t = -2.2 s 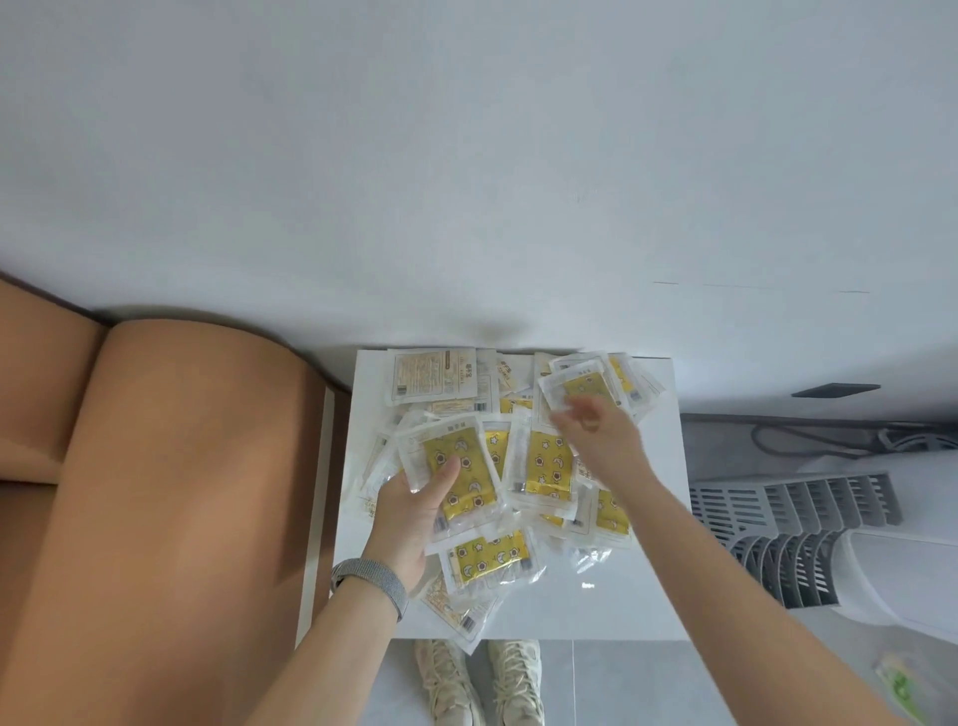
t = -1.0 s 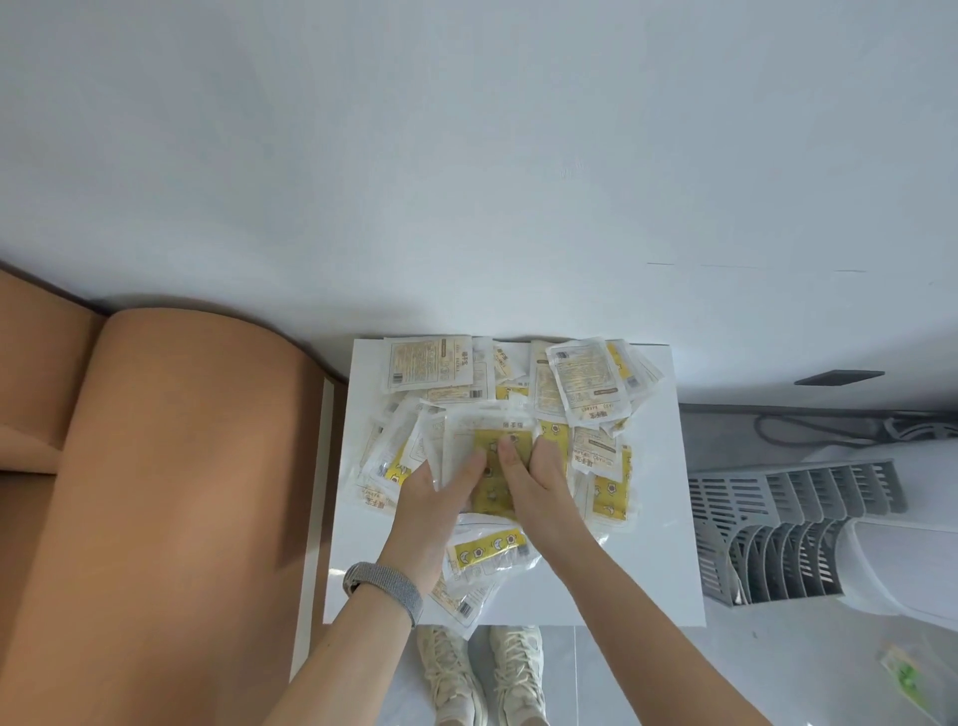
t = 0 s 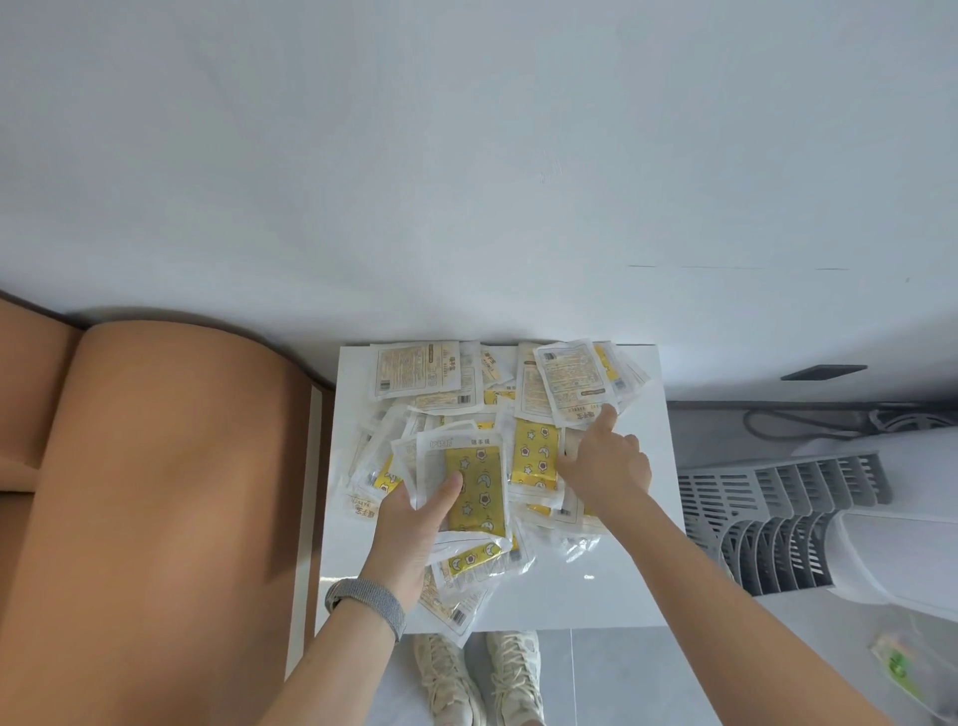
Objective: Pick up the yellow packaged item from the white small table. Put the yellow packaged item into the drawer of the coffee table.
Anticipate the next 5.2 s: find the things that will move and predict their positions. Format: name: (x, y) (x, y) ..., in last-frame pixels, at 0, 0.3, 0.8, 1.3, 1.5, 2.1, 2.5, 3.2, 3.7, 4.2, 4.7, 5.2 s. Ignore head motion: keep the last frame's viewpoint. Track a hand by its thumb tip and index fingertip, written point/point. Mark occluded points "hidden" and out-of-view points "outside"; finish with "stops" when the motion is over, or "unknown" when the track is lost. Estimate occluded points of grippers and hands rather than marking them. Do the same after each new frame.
stack of yellow packets: (467, 485) (468, 478) (460, 454) (461, 440) (463, 448) (460, 444) (479, 426) hidden hidden hidden hidden hidden
small bunch of yellow packets: (584, 446) (591, 450) (626, 422) (554, 385) (550, 379) (562, 362) (618, 381) hidden hidden hidden hidden hidden
left hand: (465, 475)/(458, 458) (464, 467)/(459, 452) (459, 439)/(450, 426) (459, 427)/(451, 414) (463, 432)/(456, 424) (461, 429)/(452, 421) (474, 416)/(474, 400) unknown
right hand: (562, 449)/(606, 408) (604, 466)/(604, 407) (612, 418)/(618, 433) (540, 387)/(559, 397) (536, 386)/(562, 396) (551, 371)/(552, 366) (605, 386)/(669, 337) unknown

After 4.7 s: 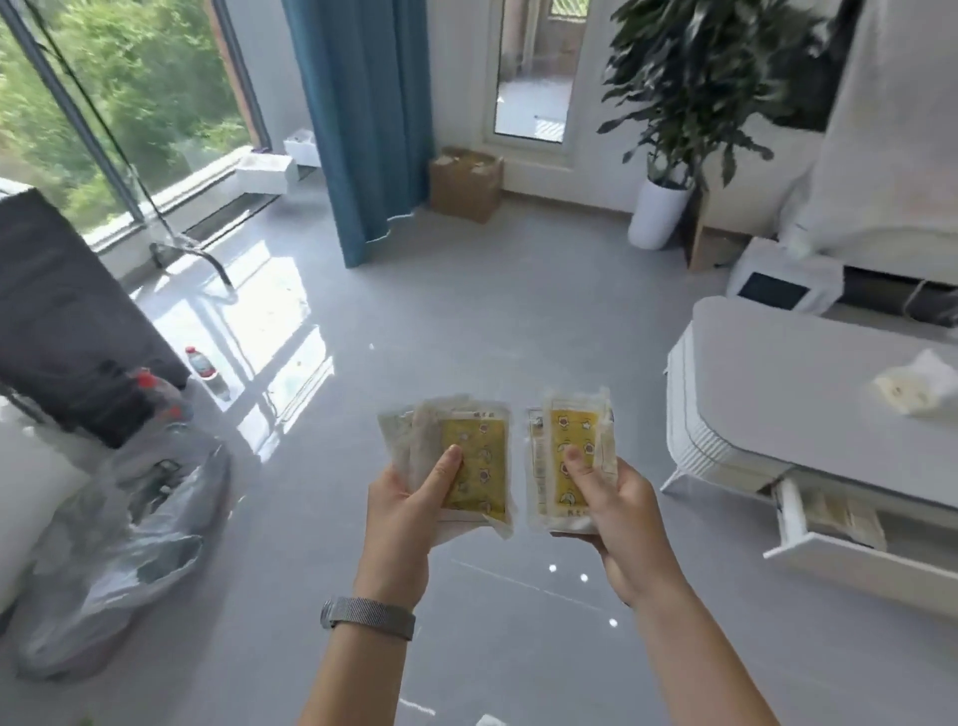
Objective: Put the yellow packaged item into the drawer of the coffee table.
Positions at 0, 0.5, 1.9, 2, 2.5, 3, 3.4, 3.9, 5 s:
stack of yellow packets: (464, 464) (684, 506) outside outside outside outside outside (922, 522) (936, 541)
small bunch of yellow packets: (572, 460) (804, 562) outside outside outside outside outside outside (939, 540)
left hand: (457, 452)/(457, 439) (690, 490)/(688, 485) outside outside outside outside outside (939, 521)/(940, 520) (957, 535)/(937, 512)
right hand: (567, 447)/(556, 442) (800, 547)/(790, 543) outside outside outside outside outside outside/(956, 522) (939, 547)/(921, 531)

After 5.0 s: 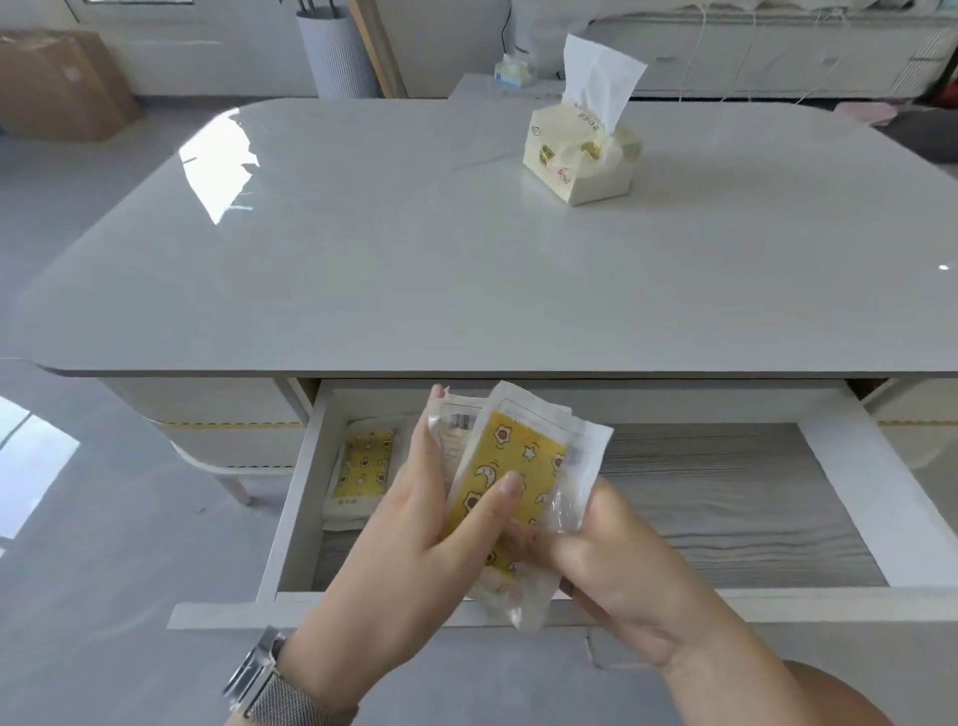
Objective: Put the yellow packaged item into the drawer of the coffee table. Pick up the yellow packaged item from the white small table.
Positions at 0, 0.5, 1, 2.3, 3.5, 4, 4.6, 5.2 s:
stack of yellow packets: (509, 494) (475, 503) (449, 495) (569, 466) (565, 430) (565, 430) (565, 430) hidden
small bunch of yellow packets: (516, 486) (475, 503) (449, 495) (569, 466) (565, 430) (565, 430) (565, 430) hidden
left hand: (515, 462)/(483, 390) (500, 442)/(439, 386) (438, 427)/(438, 418) (524, 516)/(459, 581) (424, 439)/(418, 390) unknown
right hand: (497, 522)/(476, 471) (460, 551)/(447, 456) (441, 474)/(436, 451) (567, 450)/(600, 447) (644, 462)/(636, 446) unknown

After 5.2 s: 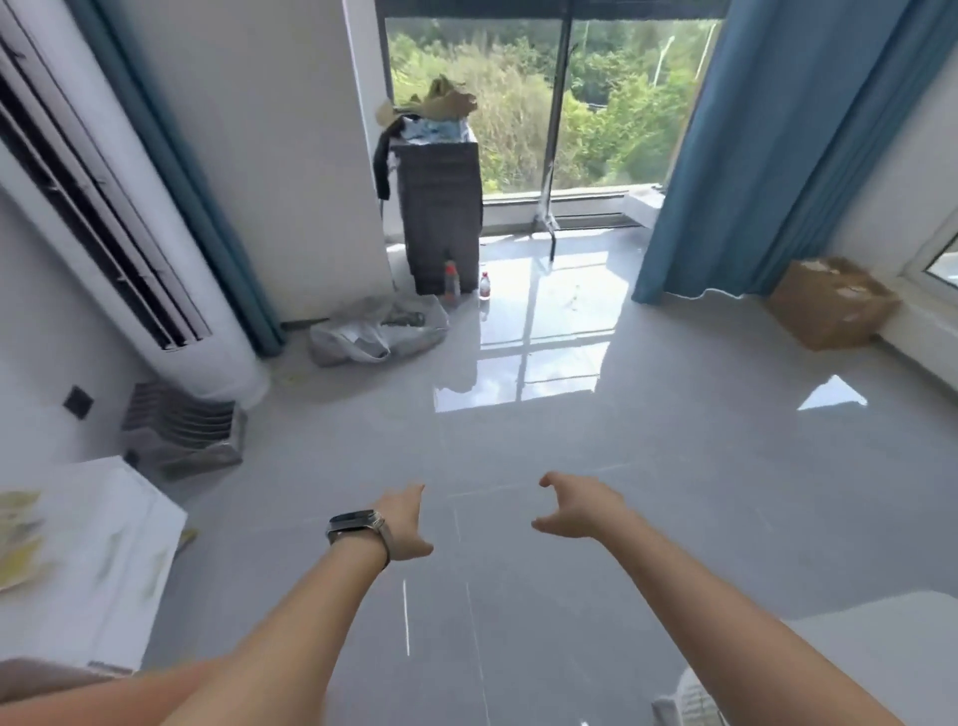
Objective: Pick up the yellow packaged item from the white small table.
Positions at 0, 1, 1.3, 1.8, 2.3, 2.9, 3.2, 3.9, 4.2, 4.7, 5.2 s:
left hand: (429, 543)/(420, 478) (148, 432)/(111, 420) (24, 474)/outside outside outside outside outside outside outside outside outside
right hand: (532, 519)/(542, 479) (220, 369)/(211, 356) (99, 394)/(81, 385) outside outside outside outside outside outside outside outside

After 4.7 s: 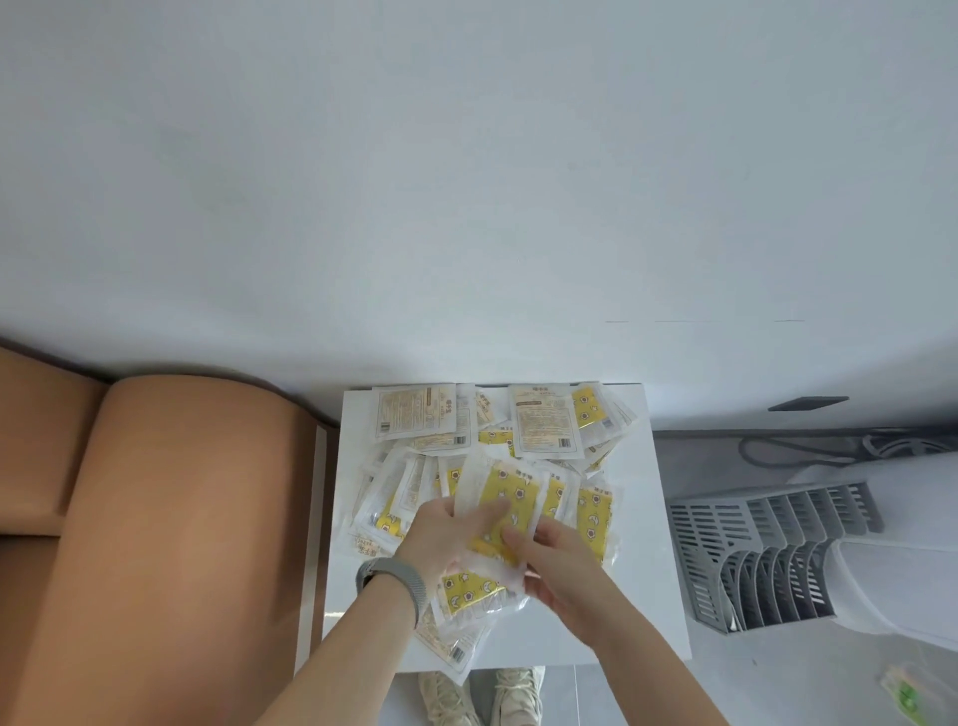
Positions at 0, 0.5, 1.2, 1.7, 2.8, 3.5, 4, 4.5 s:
bunch of yellow packets: (503, 512) (401, 525) (400, 536) (430, 520) (419, 514) (416, 515) (421, 512) (412, 510)
bunch of yellow packets: (557, 494) (557, 494) (557, 494) (557, 494) (530, 505) (543, 501) (582, 518) (518, 467)
left hand: (510, 501)/(499, 514) (415, 510)/(411, 504) (418, 526)/(410, 514) (445, 481)/(439, 481) (419, 508)/(413, 490) (419, 511)/(407, 491) (422, 506)/(413, 487) (414, 504)/(404, 483)
right hand: (502, 532)/(488, 529) (480, 511)/(520, 477) (467, 512)/(520, 459) (493, 507)/(500, 502) (519, 483)/(555, 474) (512, 501)/(586, 482) (559, 517)/(582, 524) (498, 456)/(503, 463)

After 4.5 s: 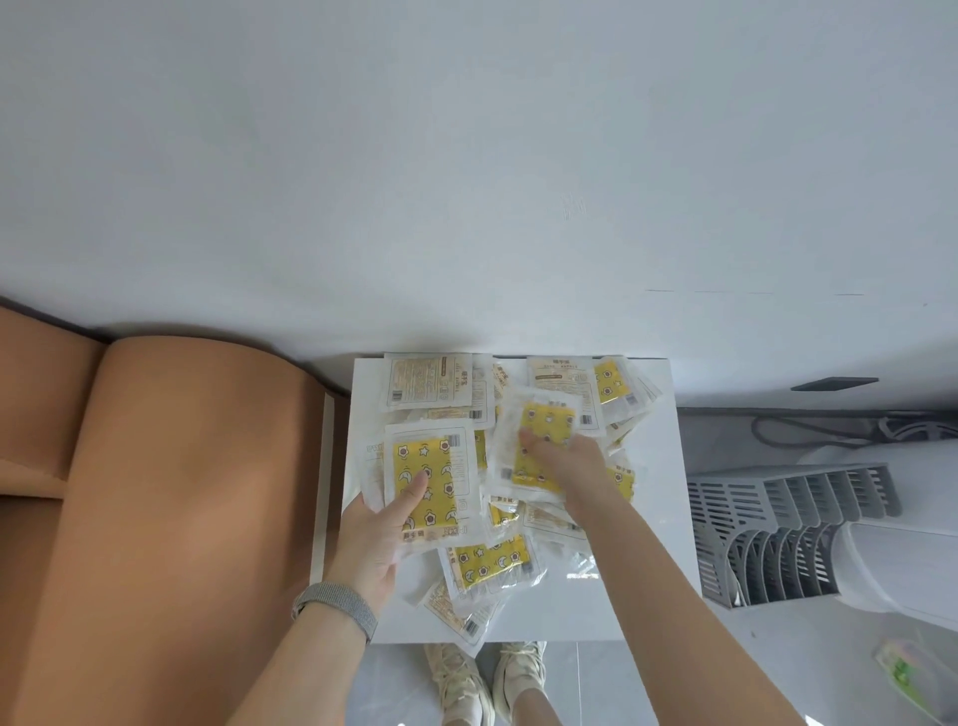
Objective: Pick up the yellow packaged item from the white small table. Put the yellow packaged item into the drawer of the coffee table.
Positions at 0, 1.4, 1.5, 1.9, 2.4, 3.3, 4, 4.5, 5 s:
bunch of yellow packets: (428, 485) (431, 482) (445, 473) (656, 455) hidden hidden hidden hidden hidden
bunch of yellow packets: (542, 443) (550, 488) (584, 487) (861, 518) hidden hidden hidden hidden hidden
left hand: (433, 480)/(420, 457) (435, 477)/(425, 452) (448, 469)/(438, 442) (721, 452)/(625, 399) unknown
right hand: (519, 431)/(524, 438) (527, 490)/(530, 476) (557, 485)/(563, 469) (815, 486)/(853, 459) unknown

